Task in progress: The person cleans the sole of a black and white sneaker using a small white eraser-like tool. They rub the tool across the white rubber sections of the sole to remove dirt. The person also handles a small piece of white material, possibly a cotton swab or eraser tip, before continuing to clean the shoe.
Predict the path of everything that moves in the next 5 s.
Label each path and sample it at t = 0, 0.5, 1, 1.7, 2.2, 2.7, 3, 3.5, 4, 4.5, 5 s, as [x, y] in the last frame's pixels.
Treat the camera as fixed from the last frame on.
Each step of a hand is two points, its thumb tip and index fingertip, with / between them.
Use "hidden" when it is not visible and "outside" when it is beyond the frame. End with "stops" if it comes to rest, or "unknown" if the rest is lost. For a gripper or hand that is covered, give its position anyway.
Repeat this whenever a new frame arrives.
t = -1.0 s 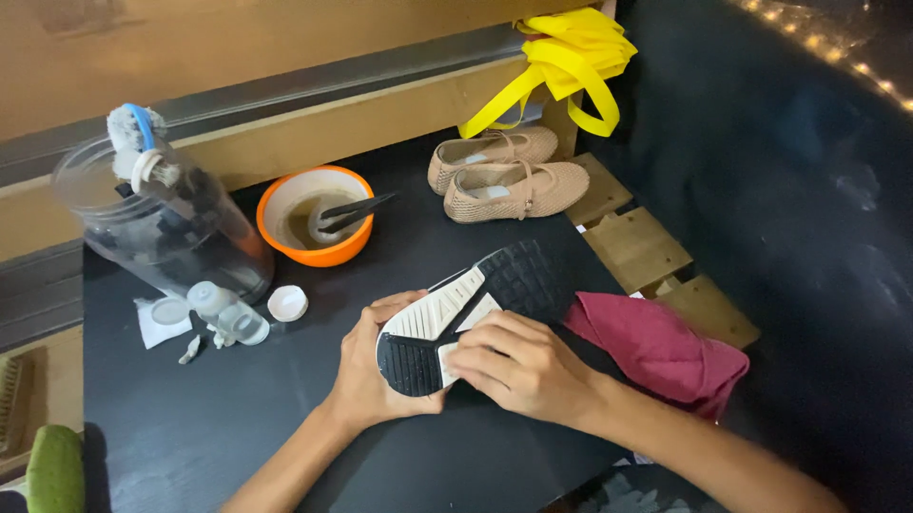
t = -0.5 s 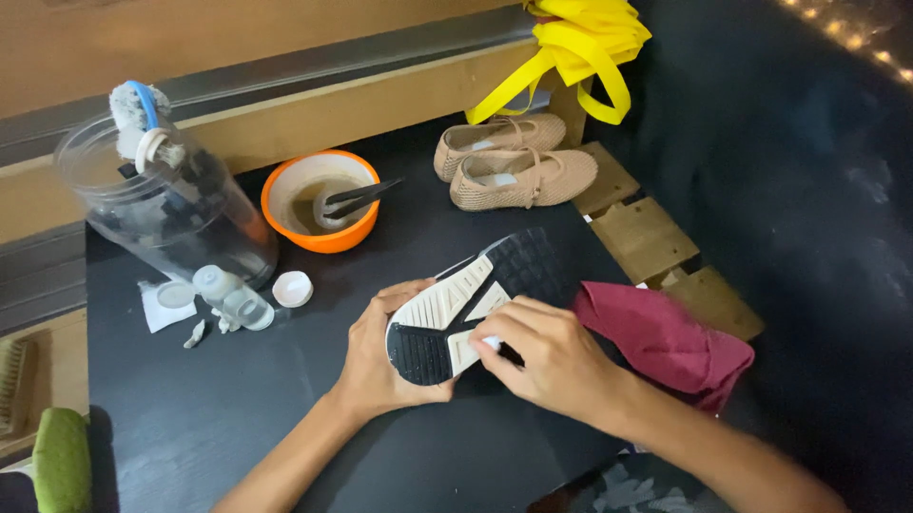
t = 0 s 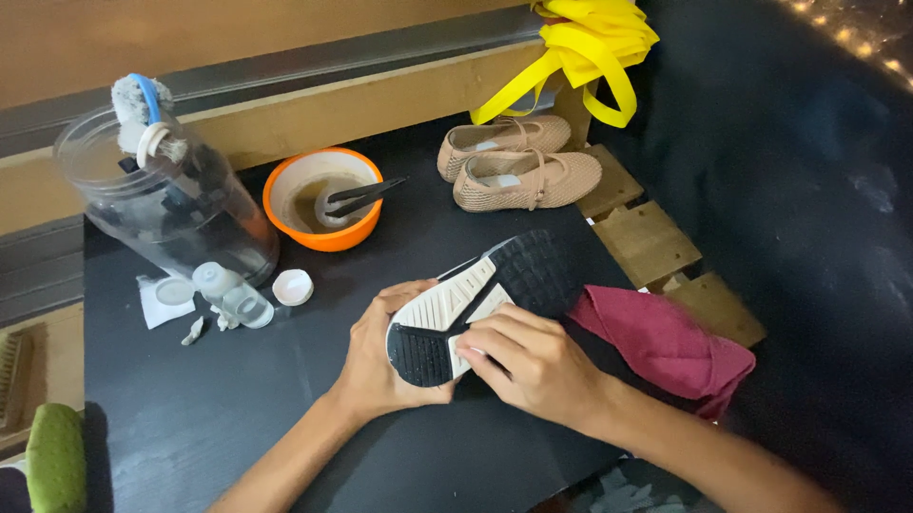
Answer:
black and white sneaker: [478, 304] [476, 300] [478, 301] [479, 299] [476, 300] [472, 296] [474, 298] [466, 300] [474, 300] [467, 295] [463, 291]
small white eraser: [496, 345] [498, 344] [479, 344] [474, 343] [483, 352] [478, 338] [490, 339] [479, 345] [477, 349] [470, 333] [496, 338]
left hand: [466, 377]/[418, 302] [466, 371]/[419, 302] [462, 371]/[418, 305] [462, 364]/[417, 305] [462, 373]/[419, 299] [458, 370]/[415, 293] [461, 369]/[416, 295] [461, 372]/[414, 286] [463, 374]/[424, 294] [452, 363]/[413, 284] [451, 357]/[410, 283]
right hand: [461, 345]/[455, 346] [483, 336]/[481, 338] [464, 339]/[457, 344] [462, 336]/[464, 341] [465, 355]/[469, 358] [459, 340]/[457, 338] [473, 342]/[469, 343] [460, 347]/[456, 348] [458, 349]/[459, 350] [448, 336]/[449, 331] [482, 329]/[485, 336]

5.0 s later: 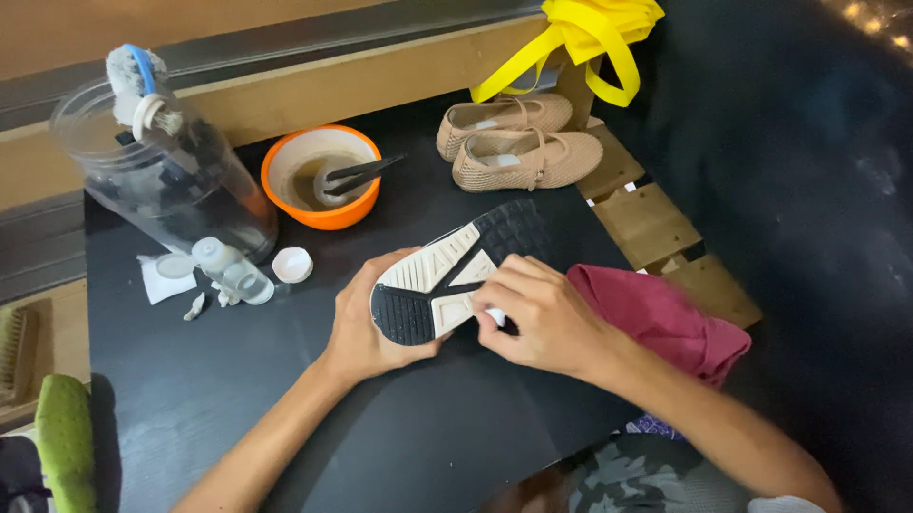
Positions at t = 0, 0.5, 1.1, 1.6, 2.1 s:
small white eraser: [494, 315] [490, 294] [508, 304] [491, 297] [488, 302]
right hand: [479, 306]/[482, 313] [473, 286]/[471, 292] [490, 304]/[493, 306] [475, 295]/[477, 296] [471, 297]/[470, 300]

